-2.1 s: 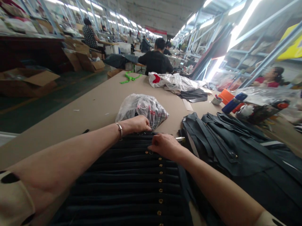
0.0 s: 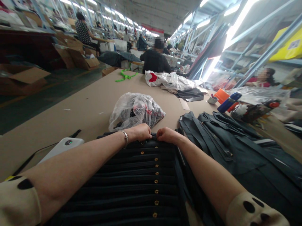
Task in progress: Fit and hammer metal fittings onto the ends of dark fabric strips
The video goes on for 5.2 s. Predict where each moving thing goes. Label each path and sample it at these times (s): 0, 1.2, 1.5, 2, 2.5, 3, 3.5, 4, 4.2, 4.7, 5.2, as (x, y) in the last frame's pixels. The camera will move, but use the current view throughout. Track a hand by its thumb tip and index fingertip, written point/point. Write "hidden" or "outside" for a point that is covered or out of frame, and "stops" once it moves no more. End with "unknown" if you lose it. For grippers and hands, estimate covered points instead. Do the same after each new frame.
dark pull tab with metal ring: hidden (147, 138) (156, 132) (157, 138) (157, 141) (156, 141) hidden hidden hidden hidden hidden
dark pull tab with metal ring: hidden hidden hidden hidden hidden hidden (149, 142) (153, 133) (152, 134) (153, 142) (155, 144)
left hand: (151, 138)/(150, 141) (155, 130)/(153, 134) (155, 132)/(153, 134) (156, 141)/(153, 143) (155, 142)/(152, 145) (152, 143)/(150, 145) (156, 135)/(154, 138) (156, 128)/(155, 132) (154, 130)/(153, 132) (152, 144)/(152, 145) (153, 145)/(151, 147)
right hand: (159, 140)/(156, 140) (147, 141)/(150, 141) (159, 131)/(162, 133) (162, 142)/(159, 142) (163, 145)/(160, 146) (162, 145)/(159, 144) (149, 146)/(151, 142) (155, 136)/(158, 137) (160, 133)/(162, 131) (157, 145)/(155, 146) (160, 148)/(156, 148)

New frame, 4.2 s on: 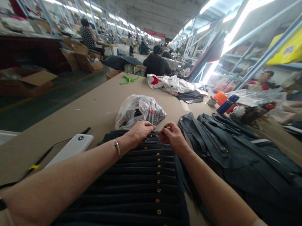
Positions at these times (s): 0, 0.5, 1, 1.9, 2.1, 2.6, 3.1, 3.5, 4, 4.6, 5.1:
bunch of dark zipper pull tabs: hidden hidden hidden hidden hidden (141, 151) (130, 154) hidden hidden hidden hidden
dark pull tab with metal ring: (155, 131) (156, 139) (157, 141) (157, 142) (155, 140) hidden hidden hidden hidden hidden hidden
dark pull tab with metal ring: hidden hidden hidden hidden hidden (146, 146) (145, 139) (145, 145) (144, 145) (145, 145) (140, 147)
left hand: (157, 127)/(155, 129) (155, 140)/(154, 141) (155, 141)/(153, 143) (155, 140)/(152, 142) (152, 140)/(151, 141) (153, 135)/(154, 136) (145, 139)/(143, 145) (144, 145)/(142, 147) (141, 144)/(141, 148) (142, 144)/(142, 147) (140, 144)/(139, 145)
right hand: (162, 129)/(164, 128) (159, 142)/(157, 142) (162, 145)/(158, 145) (162, 145)/(160, 145) (161, 141)/(160, 142) (146, 142)/(147, 143) (147, 142)/(147, 141) (147, 147)/(146, 146) (151, 148)/(147, 148) (151, 148)/(147, 148) (152, 145)/(148, 145)

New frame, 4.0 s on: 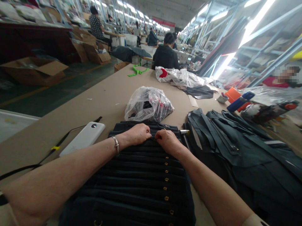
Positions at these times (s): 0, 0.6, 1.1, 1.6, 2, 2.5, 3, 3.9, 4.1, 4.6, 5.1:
bunch of dark zipper pull tabs: hidden hidden hidden (157, 137) (154, 142) (151, 148) (153, 147) (158, 145) (157, 146) hidden hidden
dark pull tab with metal ring: hidden hidden hidden (161, 136) (165, 139) (166, 142) (165, 142) hidden hidden hidden hidden
dark pull tab with metal ring: hidden hidden hidden hidden hidden hidden hidden (162, 141) (167, 138) (168, 146) (166, 147)
left hand: (150, 135)/(150, 138) (152, 135)/(151, 138) (149, 135)/(148, 136) (167, 144)/(166, 140) (166, 141)/(163, 143) (166, 143)/(163, 145) (164, 144)/(162, 145) (172, 134)/(167, 135) (169, 136)/(165, 136) (167, 147)/(165, 149) (164, 149)/(162, 150)
right hand: (159, 139)/(155, 139) (159, 140)/(155, 139) (160, 137)/(157, 137) (163, 137)/(163, 138) (166, 141)/(168, 142) (169, 144)/(167, 143) (172, 148)/(167, 147) (161, 145)/(164, 143) (167, 142)/(170, 142) (170, 150)/(169, 148) (173, 152)/(168, 152)

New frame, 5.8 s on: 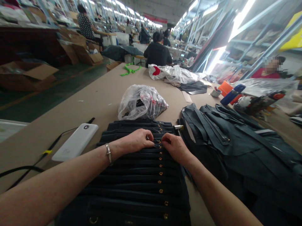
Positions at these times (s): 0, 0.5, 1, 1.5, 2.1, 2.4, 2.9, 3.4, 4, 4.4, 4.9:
bunch of dark zipper pull tabs: hidden (152, 141) hidden hidden hidden hidden (152, 146) hidden hidden hidden (146, 156)
dark pull tab with metal ring: hidden (154, 140) (161, 147) (160, 149) (159, 149) (158, 148) hidden hidden hidden hidden hidden
dark pull tab with metal ring: hidden hidden hidden hidden hidden hidden (154, 144) (160, 154) (159, 154) (158, 155) hidden
left hand: (153, 144)/(153, 143) (159, 149)/(160, 146) (160, 148)/(155, 152) (159, 150)/(155, 154) (158, 149)/(153, 153) (156, 150)/(156, 148) (157, 155)/(165, 146) (160, 155)/(155, 161) (157, 157)/(150, 162) (156, 157)/(150, 162) (160, 145)/(156, 152)
right hand: (163, 142)/(161, 144) (157, 141)/(155, 144) (165, 148)/(163, 148) (166, 152)/(162, 152) (165, 151)/(161, 153) (165, 147)/(162, 148) (156, 148)/(156, 148) (161, 154)/(165, 154) (165, 159)/(162, 161) (167, 158)/(163, 158) (154, 161)/(151, 157)

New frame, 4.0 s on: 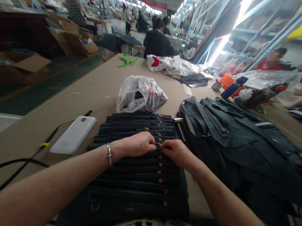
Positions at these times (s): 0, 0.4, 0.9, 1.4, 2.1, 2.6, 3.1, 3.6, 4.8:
bunch of dark zipper pull tabs: hidden hidden (145, 148) (143, 157) hidden hidden hidden (145, 159) hidden
dark pull tab with metal ring: hidden hidden (152, 148) (156, 151) (161, 154) (159, 153) (157, 150) hidden hidden
dark pull tab with metal ring: hidden hidden hidden hidden hidden hidden hidden (151, 159) (160, 158)
left hand: (156, 149)/(150, 153) (155, 149)/(149, 154) (159, 136)/(155, 143) (163, 140)/(157, 148) (159, 155)/(154, 158) (158, 154)/(153, 158) (155, 149)/(149, 155) (162, 145)/(157, 149) (162, 159)/(157, 165)
right hand: (164, 150)/(161, 153) (166, 150)/(162, 150) (153, 152)/(150, 148) (151, 155)/(145, 156) (167, 155)/(163, 154) (167, 157)/(162, 158) (165, 153)/(163, 156) (143, 162)/(144, 161) (163, 158)/(163, 153)

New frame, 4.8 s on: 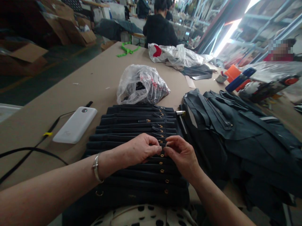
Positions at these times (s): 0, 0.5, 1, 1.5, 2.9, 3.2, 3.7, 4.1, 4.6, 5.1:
dark pull tab with metal ring: hidden hidden hidden hidden hidden hidden hidden hidden (152, 157) (162, 164)
left hand: (164, 150)/(159, 156) (161, 151)/(158, 157) (160, 153)/(153, 158) (158, 148)/(154, 153) (159, 159)/(156, 165) (158, 157)/(155, 163) (157, 160)/(151, 165) (159, 148)/(160, 151) (163, 143)/(163, 152) (162, 165)/(155, 168)
right hand: (165, 149)/(165, 144) (167, 154)/(164, 153) (168, 156)/(164, 157) (166, 152)/(163, 154) (167, 161)/(163, 162) (167, 161)/(162, 161) (167, 163)/(165, 165) (165, 154)/(161, 155) (157, 154)/(152, 156) (163, 169)/(161, 165)

